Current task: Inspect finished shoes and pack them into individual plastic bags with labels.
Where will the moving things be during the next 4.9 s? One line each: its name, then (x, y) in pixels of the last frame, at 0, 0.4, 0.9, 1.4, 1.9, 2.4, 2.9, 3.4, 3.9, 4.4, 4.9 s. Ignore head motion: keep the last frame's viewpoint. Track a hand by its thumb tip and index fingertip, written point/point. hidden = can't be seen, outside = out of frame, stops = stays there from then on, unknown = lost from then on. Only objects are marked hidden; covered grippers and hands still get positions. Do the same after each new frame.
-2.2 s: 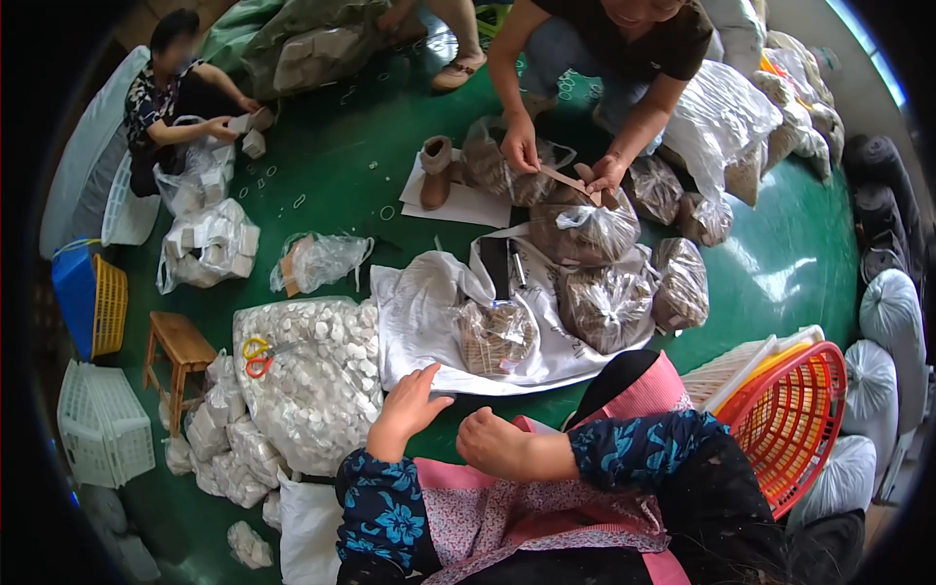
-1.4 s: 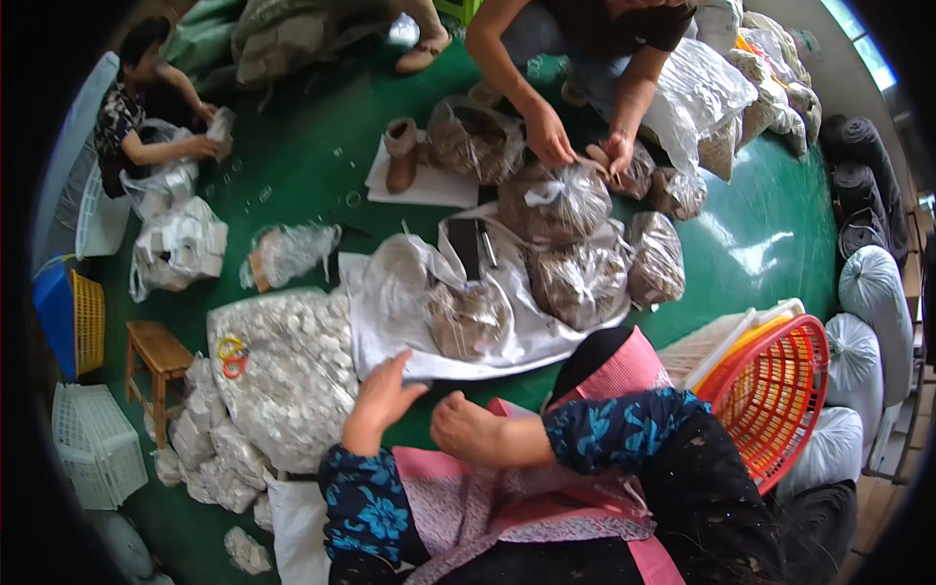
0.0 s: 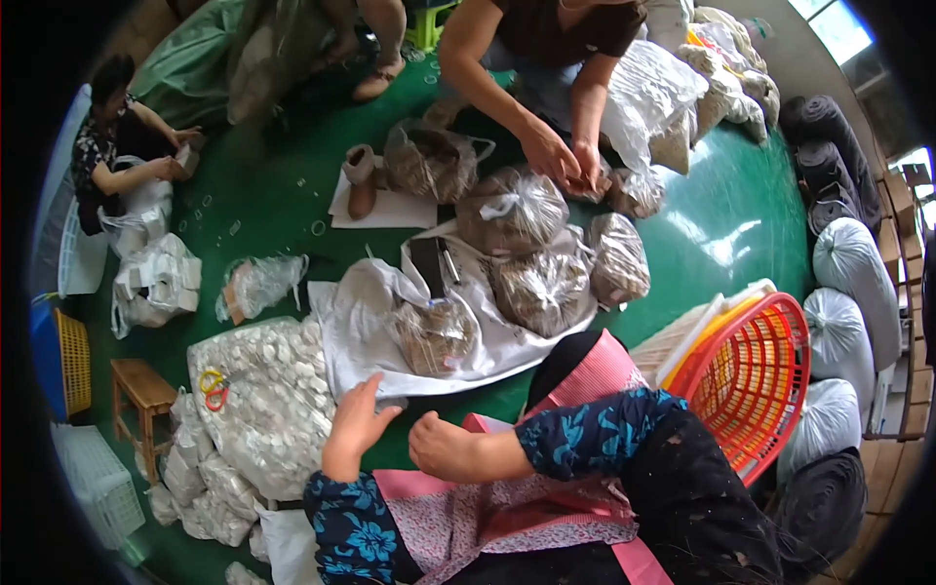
small brown strap piece: hidden hidden hidden hidden hidden hidden hidden (551, 180) (537, 185) (542, 181) (469, 242)
right hand: (429, 455)/(426, 440) (429, 443)/(428, 429) (430, 443)/(431, 432) (432, 445)/(431, 435) (430, 444)/(430, 435) (430, 440)/(430, 433) (595, 180)/(577, 195) (557, 170)/(553, 173) (545, 178)/(541, 175) (545, 178)/(547, 165) (483, 222)/(469, 227)

